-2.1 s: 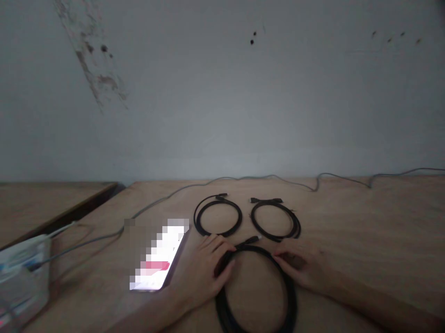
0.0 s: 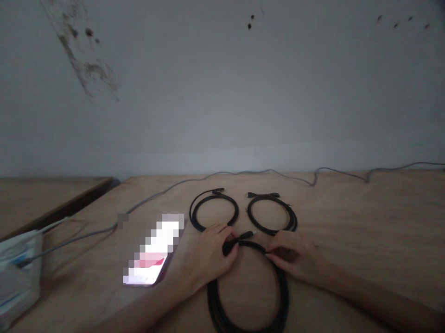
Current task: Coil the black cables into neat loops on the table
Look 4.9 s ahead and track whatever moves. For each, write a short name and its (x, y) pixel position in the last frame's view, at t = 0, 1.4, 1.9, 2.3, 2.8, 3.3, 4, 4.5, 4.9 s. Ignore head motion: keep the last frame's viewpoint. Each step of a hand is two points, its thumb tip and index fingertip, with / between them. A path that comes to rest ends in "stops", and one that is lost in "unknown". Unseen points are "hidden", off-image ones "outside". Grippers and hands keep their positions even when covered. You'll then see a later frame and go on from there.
right hand: (271, 255)/(267, 254) (266, 253)/(275, 250) (270, 249)/(260, 248) (275, 254)/(260, 249) (276, 255)/(267, 254) (273, 252)/(278, 251) (277, 252)/(272, 254) (279, 252)/(271, 261) (280, 245)/(270, 248)

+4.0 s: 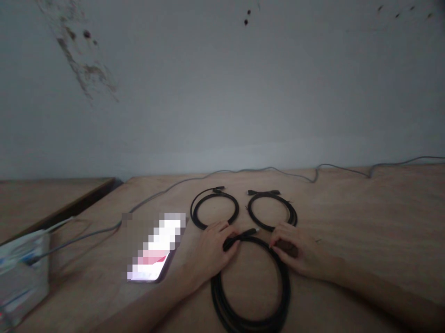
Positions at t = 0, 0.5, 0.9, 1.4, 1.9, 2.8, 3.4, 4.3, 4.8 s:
right hand: (277, 248)/(272, 250) (278, 249)/(271, 257) (279, 241)/(269, 245) (273, 245)/(274, 248) (277, 247)/(271, 252) (271, 241)/(279, 248) (281, 251)/(267, 248) (286, 254)/(274, 255) (274, 245)/(284, 253)

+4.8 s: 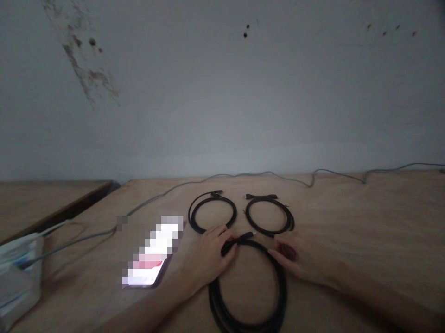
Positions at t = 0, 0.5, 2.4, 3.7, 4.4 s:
left hand: (234, 245)/(236, 242) (234, 245)/(237, 242) (227, 248)/(223, 243) (225, 253)/(227, 255) (228, 254)/(220, 263)

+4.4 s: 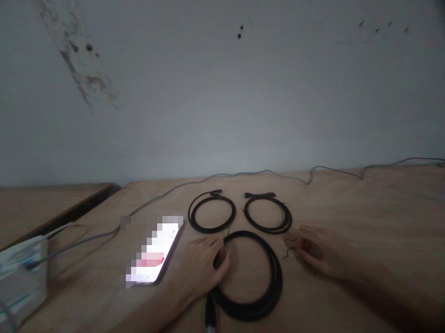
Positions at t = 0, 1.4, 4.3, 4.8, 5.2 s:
thick black coiled cable: (245, 276) (239, 266) (243, 279) stops
left hand: (227, 252)/(219, 260) (232, 257)/(229, 247) (217, 243)/(225, 233) (224, 242)/(229, 235) (244, 319)/(245, 241)

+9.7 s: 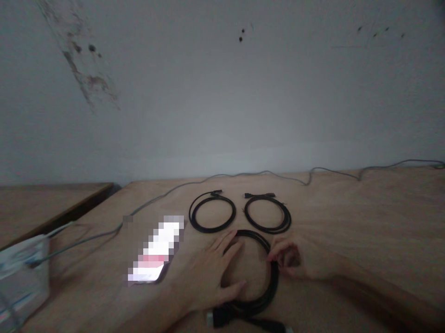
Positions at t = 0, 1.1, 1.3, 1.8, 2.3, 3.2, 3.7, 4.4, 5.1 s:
right hand: (281, 268)/(267, 261) (266, 262)/(271, 267) (265, 262)/(270, 268) (265, 261)/(268, 265) (270, 267)/(265, 255) (274, 261)/(280, 265) (271, 262)/(275, 266) (280, 277)/(267, 267) (273, 270)/(269, 270)

